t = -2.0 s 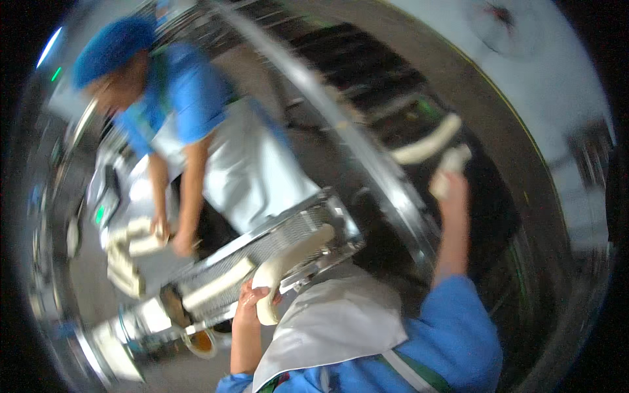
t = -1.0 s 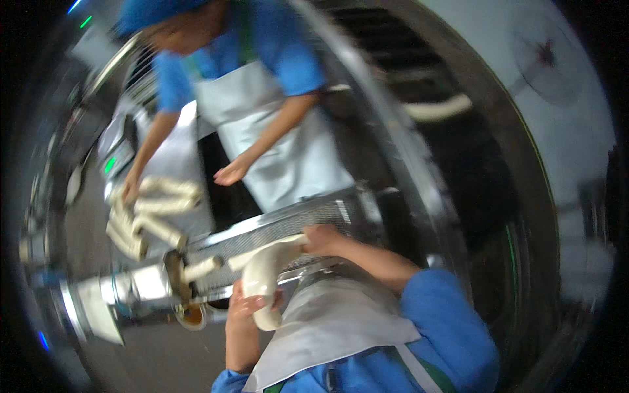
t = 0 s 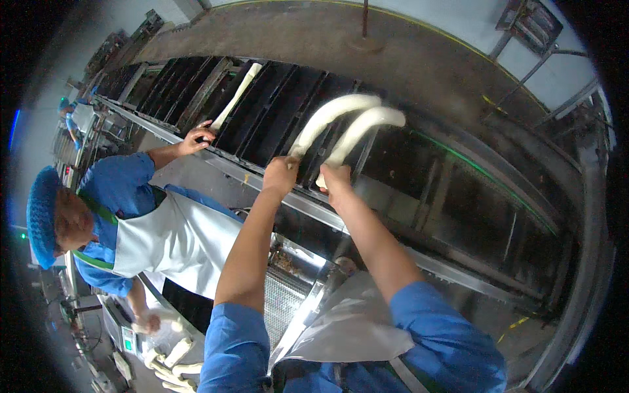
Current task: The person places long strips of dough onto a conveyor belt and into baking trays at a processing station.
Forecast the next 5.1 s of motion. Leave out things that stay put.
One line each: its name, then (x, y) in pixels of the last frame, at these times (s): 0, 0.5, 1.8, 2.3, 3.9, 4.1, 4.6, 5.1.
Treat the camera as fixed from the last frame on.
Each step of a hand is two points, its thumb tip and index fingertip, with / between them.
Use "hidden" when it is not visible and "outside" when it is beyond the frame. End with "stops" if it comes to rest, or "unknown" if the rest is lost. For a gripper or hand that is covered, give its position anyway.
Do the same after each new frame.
long dough strip: (326, 115) (362, 121) (361, 148) (157, 196) stops
long dough strip: (356, 131) (381, 146) (386, 159) (373, 169) (165, 210) stops
long dough strip: hidden hidden hidden (242, 360) (242, 360) (244, 357) (266, 326) (278, 331)
left hand: (300, 165)/(296, 157) (353, 154)/(363, 136) (337, 199)/(339, 185) (312, 297)/(314, 291) (282, 352)/(276, 345) (275, 345)/(260, 338) (285, 319)/(277, 317) (295, 353)/(286, 343)
right hand: (321, 166)/(329, 167) (369, 150)/(395, 144) (388, 145)/(403, 129) (375, 173)/(370, 172) (329, 257)/(323, 245) (349, 275)/(342, 270) (318, 291)/(316, 287) (283, 282)/(284, 275)

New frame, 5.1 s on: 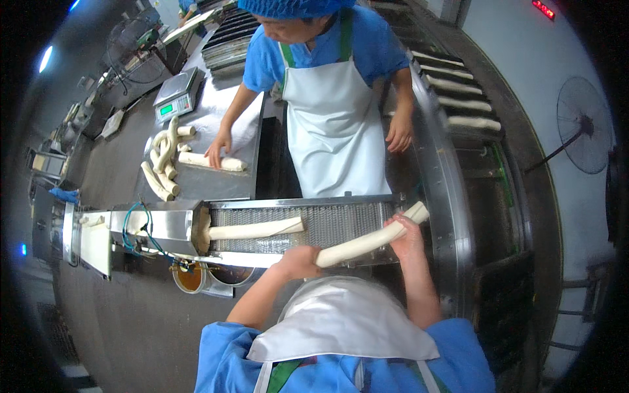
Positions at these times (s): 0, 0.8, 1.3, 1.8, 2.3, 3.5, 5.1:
long dough strip: (369, 241) (297, 245) (318, 247) (340, 246) (353, 256) (360, 244) (349, 250)
long dough strip: (255, 230) (255, 230) (301, 223) (354, 227) (384, 244) (409, 268) (336, 135)
left hand: (322, 274)/(322, 260) (245, 258)/(228, 239) (275, 260)/(265, 234) (305, 251)/(301, 226) (311, 254)/(316, 257) (305, 221)/(321, 222) (335, 207)/(381, 218)
right hand: (399, 218)/(401, 215) (356, 248)/(363, 230) (372, 247)/(366, 220) (381, 251)/(364, 219) (402, 258)/(385, 259) (383, 275)/(374, 261) (359, 278)/(350, 248)

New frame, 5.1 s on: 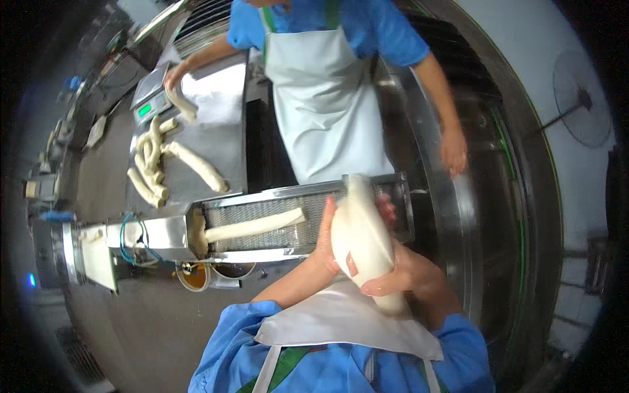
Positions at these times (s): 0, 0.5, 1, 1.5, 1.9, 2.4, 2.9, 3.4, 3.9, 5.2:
long dough strip: (354, 246) (270, 239) (238, 269) (248, 271) (263, 276) (250, 287) (227, 282) (306, 251) (317, 263) (250, 291)
long dough strip: (368, 236) (282, 222) (234, 250) (247, 248) (264, 254) (246, 264) (216, 260) (308, 233) (312, 240) (243, 272)
long dough strip: (255, 226) (255, 226) (295, 224) (322, 228) (338, 223) (356, 225) (248, 216) (292, 207) (323, 210) (324, 204)
long dough strip: hidden hidden (184, 241) (184, 241) (184, 241) (184, 241) (184, 241) (268, 231) (310, 226) (348, 205)
left hand: (332, 199)/(384, 205) (262, 230)/(260, 199) (224, 260)/(222, 235) (236, 261)/(237, 231) (247, 264)/(251, 232) (229, 275)/(234, 246) (206, 270)/(205, 247) (305, 232)/(312, 229) (316, 245)/(320, 236) (231, 281)/(234, 259)
right hand: (371, 283)/(357, 249) (314, 236)/(295, 227) (334, 222)/(325, 211) (355, 244)/(352, 232) (355, 243)/(361, 234) (377, 232)/(374, 227) (284, 235)/(270, 212) (325, 216)/(324, 204) (347, 229)/(343, 226) (348, 209)/(348, 186)

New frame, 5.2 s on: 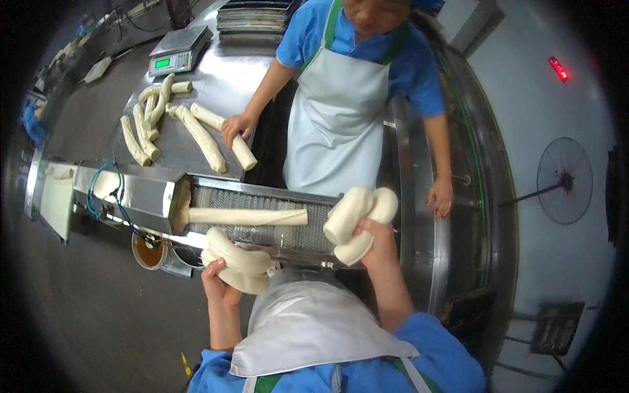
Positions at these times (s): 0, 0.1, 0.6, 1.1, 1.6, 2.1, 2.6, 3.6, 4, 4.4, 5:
long dough strip: (236, 277) (237, 274) (243, 268) (267, 266) (309, 262) (297, 251) (293, 257) (304, 276) (330, 278) (336, 264) (301, 277)
long dough strip: (235, 255) (238, 252) (246, 247) (286, 252) (323, 247) (317, 239) (309, 243) (298, 256) (311, 259) (326, 247) (300, 257)
long dough strip: (349, 211) (354, 218) (382, 223) (426, 260) (491, 288) (478, 302) (513, 264) (488, 216) (498, 205) (504, 215) (512, 220)
long dough strip: (378, 216) (384, 212) (417, 221) (455, 247) (483, 280) (510, 305) (546, 288) (550, 253) stops
left hand: (221, 261)/(227, 239) (223, 259)/(230, 238) (230, 252)/(241, 228) (276, 261)/(282, 237) (312, 252)/(325, 230) (304, 241)/(314, 222) (298, 244)/(305, 226) (295, 259)/(286, 240) (306, 254)/(300, 240) (316, 244)/(317, 229) (280, 256)/(285, 241)
right hand: (363, 223)/(365, 203) (365, 228)/(362, 206) (383, 238)/(381, 212) (401, 277)/(403, 247) (424, 294)/(429, 270) (459, 309)/(463, 288) (517, 272)/(524, 264) (465, 198)/(468, 205) (461, 195)/(478, 204) (451, 204)/(468, 207) (463, 203)/(459, 211)

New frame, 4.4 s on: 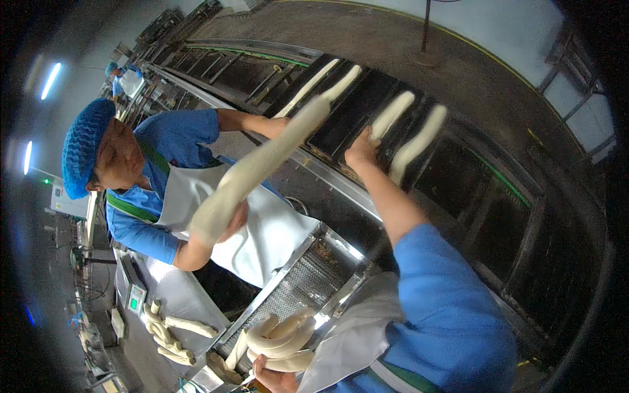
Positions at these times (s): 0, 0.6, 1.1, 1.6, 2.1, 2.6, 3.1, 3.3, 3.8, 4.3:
long dough strip: (278, 361) (284, 365) (287, 356) (280, 323) (277, 306) (285, 297) (435, 234) (525, 213) (409, 152) (409, 152)
long dough strip: (275, 345) (278, 359) (276, 359) (287, 346) (308, 344) (335, 356) (497, 328) (553, 281) (512, 251) (502, 221)
long dough strip: (386, 120) (384, 137) (354, 210) stops
left hand: (259, 358)/(261, 339) (261, 371)/(263, 354) (273, 365)/(262, 353) (273, 343)/(271, 326) (274, 326)/(276, 307) (270, 342)/(284, 303) (309, 322)/(308, 311) (306, 320)/(305, 313) (312, 315)/(311, 307) (311, 316)/(311, 308)
right hand: (357, 150)/(374, 127) (354, 148)/(362, 155) (323, 278)/(325, 269) (290, 350)/(277, 321) (288, 338)/(282, 305) (313, 349)/(297, 311) (485, 303)/(495, 259) (542, 283)/(554, 243) (501, 256)/(507, 254) (490, 225)/(497, 217)

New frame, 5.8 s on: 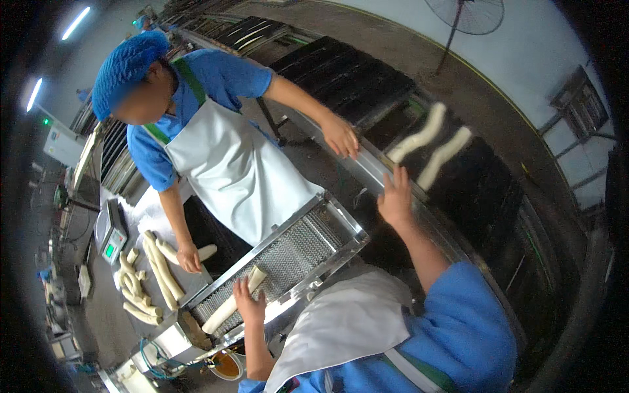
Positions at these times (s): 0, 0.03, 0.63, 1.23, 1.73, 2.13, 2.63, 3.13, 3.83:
long dough strip: (233, 302) (233, 302) (261, 283) (281, 266) (328, 270) (433, 144) (445, 150) (433, 140) (416, 123)
left hand: (261, 292)/(246, 279) (258, 292)/(243, 278) (244, 315)/(232, 307) (277, 300)/(273, 294) (305, 294)/(307, 277) (286, 295)/(284, 283) (277, 300)/(276, 289) (281, 299)/(279, 290) (281, 295)/(269, 287)
right hand: (385, 194)/(390, 172) (383, 199)/(387, 179) (389, 255)/(386, 249) (351, 258)/(349, 255) (335, 227)/(331, 230) (432, 133)/(429, 135) (422, 155)/(423, 163) (432, 134)/(427, 141) (374, 155)/(384, 137)

